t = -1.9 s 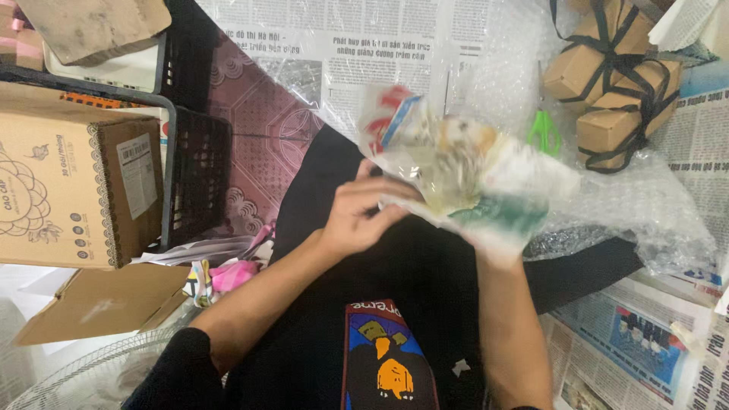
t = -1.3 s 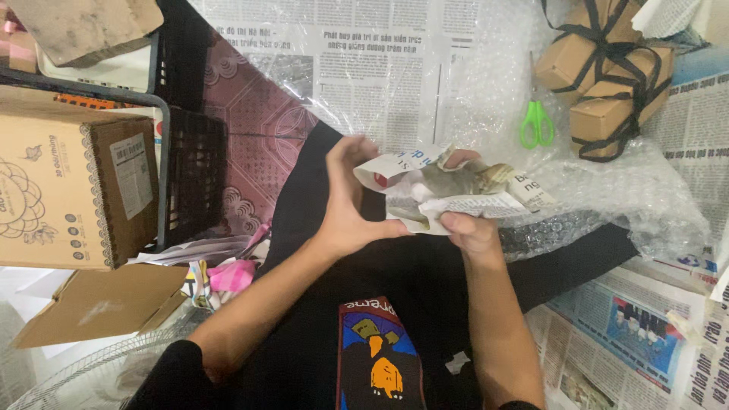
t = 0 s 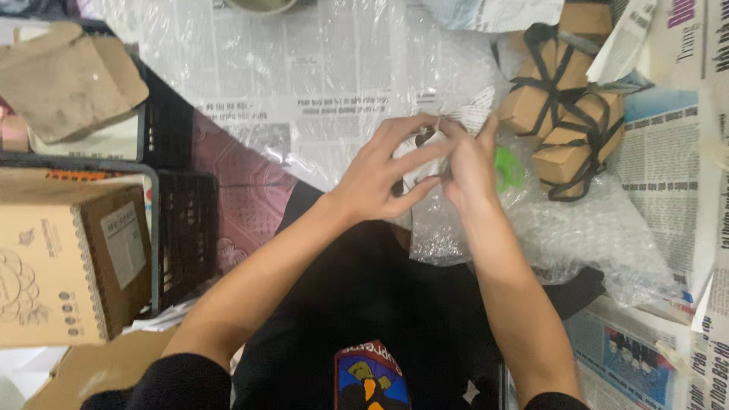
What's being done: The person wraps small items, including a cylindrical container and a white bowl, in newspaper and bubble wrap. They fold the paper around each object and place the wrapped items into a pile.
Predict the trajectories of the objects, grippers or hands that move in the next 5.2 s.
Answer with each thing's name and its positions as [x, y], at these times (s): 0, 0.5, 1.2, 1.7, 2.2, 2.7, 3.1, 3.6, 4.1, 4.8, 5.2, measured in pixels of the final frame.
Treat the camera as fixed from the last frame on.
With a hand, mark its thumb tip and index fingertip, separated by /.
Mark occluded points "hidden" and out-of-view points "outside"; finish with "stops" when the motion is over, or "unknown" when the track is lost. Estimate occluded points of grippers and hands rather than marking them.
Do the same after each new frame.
newspaper-wrapped cylindrical cup: [439, 148] [418, 138] [426, 157] [408, 160] [410, 206] [395, 222] [403, 227] [412, 244] [409, 255] [407, 257] [401, 252]
left hand: [435, 181]/[442, 140] [422, 134]/[422, 120] [438, 199]/[414, 116] [432, 190]/[414, 139] [416, 244]/[416, 138] [410, 256]/[409, 198] [414, 264]/[417, 205] [412, 285]/[427, 231] [405, 289]/[431, 223] [400, 289]/[431, 230] [405, 279]/[417, 226]
right hand: [443, 124]/[474, 100] [436, 119]/[432, 102] [459, 131]/[441, 132] [458, 128]/[454, 110] [406, 201]/[415, 161] [400, 225]/[394, 214] [398, 218]/[407, 196] [411, 232]/[389, 202] [417, 233]/[401, 221] [406, 239]/[402, 220] [400, 231]/[403, 213]

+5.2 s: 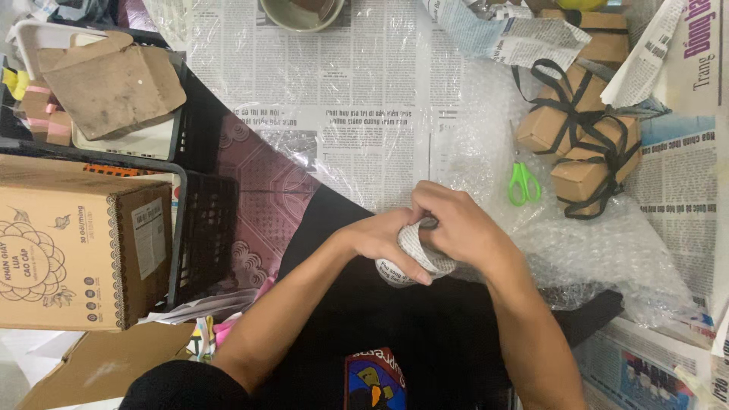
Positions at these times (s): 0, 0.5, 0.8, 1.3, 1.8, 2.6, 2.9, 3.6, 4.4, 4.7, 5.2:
newspaper-wrapped cylindrical cup: [416, 254] [415, 199] [418, 191] [410, 187] [361, 172] [362, 182] [379, 167] [361, 216] [262, 175] [268, 176] [630, 75]
newspaper sheet with red masthead: hidden hidden hidden [482, 76] [482, 76] [465, 90] [475, 105] [550, 96] [548, 93] [531, 102] [429, 92]
left hand: [419, 280]/[432, 231] [422, 226]/[429, 180] [436, 217]/[430, 162] [429, 210]/[440, 143] [366, 174]/[359, 135] [366, 199]/[368, 140] [389, 176]/[386, 127] [378, 237]/[373, 189] [250, 195]/[239, 116] [265, 187]/[239, 114] [610, 119]/[654, 33]
right hand: [417, 233]/[421, 215] [394, 211]/[416, 204] [407, 187]/[424, 204] [429, 161]/[429, 186] [406, 147]/[451, 81] [495, 162]/[505, 163] [511, 144]/[540, 121] [626, 147]/[657, 137] [564, 155]/[614, 120] [501, 157]/[575, 119] [412, 179]/[444, 127]

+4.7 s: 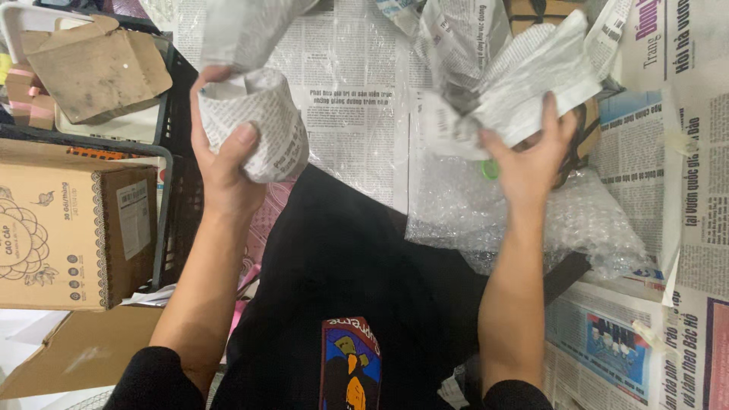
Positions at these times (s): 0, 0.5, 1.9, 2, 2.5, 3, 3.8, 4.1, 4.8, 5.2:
newspaper-wrapped cylindrical cup: [254, 125] [589, 38] [346, 159] [347, 159] [349, 168] [357, 148] [363, 126] [317, 132] [384, 88] [392, 69]
newspaper sheet with red masthead: [507, 80] [411, 67] [448, 91] [446, 99] [416, 101] [429, 48] [431, 60] [399, 74] [369, 84] [371, 95]
left hand: [250, 130]/[228, 66] [575, 82]/outside [339, 186]/[366, 150] [342, 185]/[368, 150] [339, 196]/[374, 161] [351, 174]/[383, 137] [353, 148]/[375, 119] [312, 168]/[341, 134] [405, 104]/[393, 47] [408, 85]/[385, 33]
right hand: [481, 133]/[548, 96] [396, 155]/[426, 102] [435, 148]/[443, 142] [427, 153]/[437, 145] [434, 158]/[415, 159] [457, 131]/[440, 128] [457, 128]/[445, 119] [390, 142]/[427, 100] [361, 178]/[401, 120] [350, 176]/[401, 122]

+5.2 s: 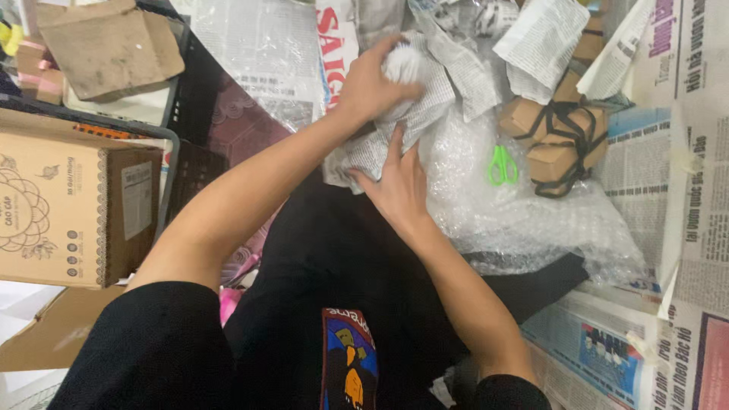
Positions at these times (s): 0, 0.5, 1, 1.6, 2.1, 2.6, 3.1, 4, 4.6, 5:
newspaper-wrapped cylindrical cup: [404, 74] [385, 151] [375, 157] [389, 150] [381, 162] [379, 163] [385, 152] [390, 136] [390, 148] [388, 147]
newspaper sheet with red masthead: [382, 97] [384, 103] [389, 106] [396, 92] [400, 88] [392, 85] [406, 79] [415, 60] [402, 63] [402, 61]
left hand: [419, 91]/[402, 37] [391, 170]/[411, 121] [403, 147]/[416, 132] [402, 129]/[416, 115] [360, 112]/[375, 92] [369, 192]/[351, 147] [375, 139]/[381, 128] [408, 122]/[394, 103] [423, 124]/[391, 128] [377, 176]/[383, 116]
right hand: [351, 175]/[407, 127] [397, 191]/[408, 153] [402, 165]/[418, 163] [404, 145]/[405, 149] [399, 141]/[392, 151] [404, 135]/[393, 136] [407, 136]/[394, 137] [408, 138]/[395, 151] [404, 146]/[396, 142] [403, 135]/[395, 133]

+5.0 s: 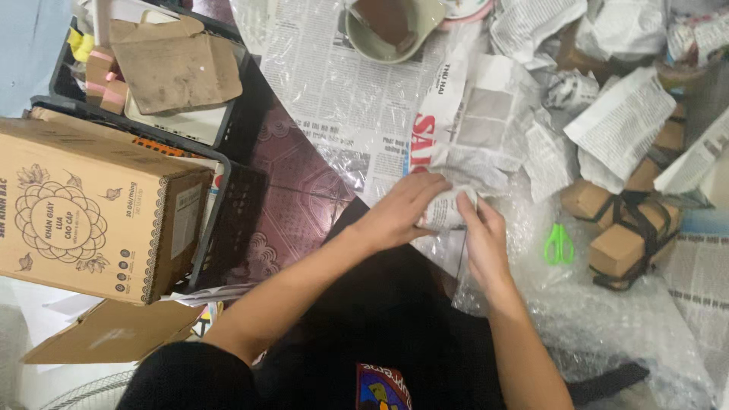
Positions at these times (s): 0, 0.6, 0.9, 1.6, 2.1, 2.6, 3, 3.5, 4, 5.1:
newspaper-wrapped cylindrical cup: [447, 208] [443, 193] [443, 191] [446, 184] [450, 187] [451, 191] [451, 193] [453, 193] [452, 196] [447, 215]
newspaper sheet with red masthead: [473, 125] [473, 111] [473, 110] [473, 108] [480, 110] [471, 115] [472, 111] [477, 119] [479, 121] [497, 133]
left hand: [432, 236]/[448, 184] [438, 227]/[438, 165] [444, 218]/[435, 155] [445, 206]/[421, 154] [420, 191]/[409, 182] [433, 196]/[413, 185] [437, 193]/[421, 179] [443, 192]/[428, 179] [442, 195]/[436, 167] [435, 191]/[450, 188]
right hand: [463, 198]/[453, 190] [453, 205]/[456, 185] [447, 211]/[447, 198] [455, 198]/[453, 194] [455, 197]/[453, 188] [463, 201]/[460, 188] [466, 200]/[461, 189] [470, 200]/[463, 191] [471, 200]/[465, 189] [495, 217]/[507, 192]

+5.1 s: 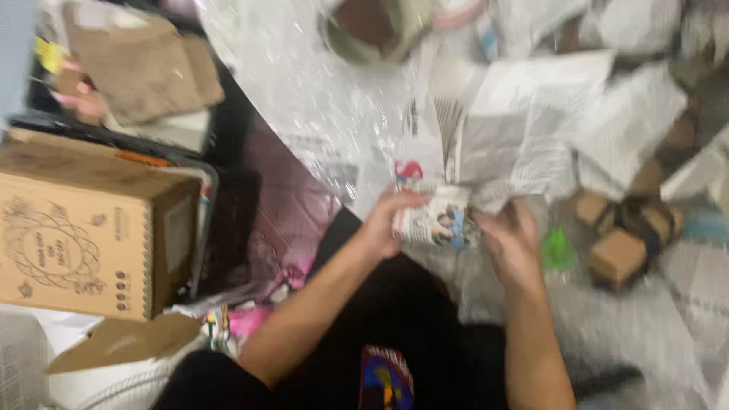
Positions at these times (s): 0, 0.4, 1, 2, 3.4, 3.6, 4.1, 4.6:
newspaper-wrapped cylindrical cup: [436, 219] [443, 233] [429, 236] [424, 227] [452, 227] [457, 222] [455, 210] [451, 196]
newspaper sheet with red masthead: [484, 131] [519, 162] [488, 175] [485, 182] [473, 186] [481, 177] [488, 184] [477, 165]
left hand: [422, 198]/[438, 190] [443, 212]/[449, 193] [427, 205]/[446, 208] [429, 201]/[438, 189] [456, 232]/[456, 186] [462, 216]/[459, 175] [455, 198]/[441, 167] [451, 220]/[445, 155]
right hand: [485, 218]/[497, 189] [462, 215]/[446, 208] [467, 244]/[477, 213] [479, 245]/[498, 202] [466, 223]/[473, 199] [487, 226]/[486, 197] [446, 220]/[456, 192] [461, 190]/[456, 171]

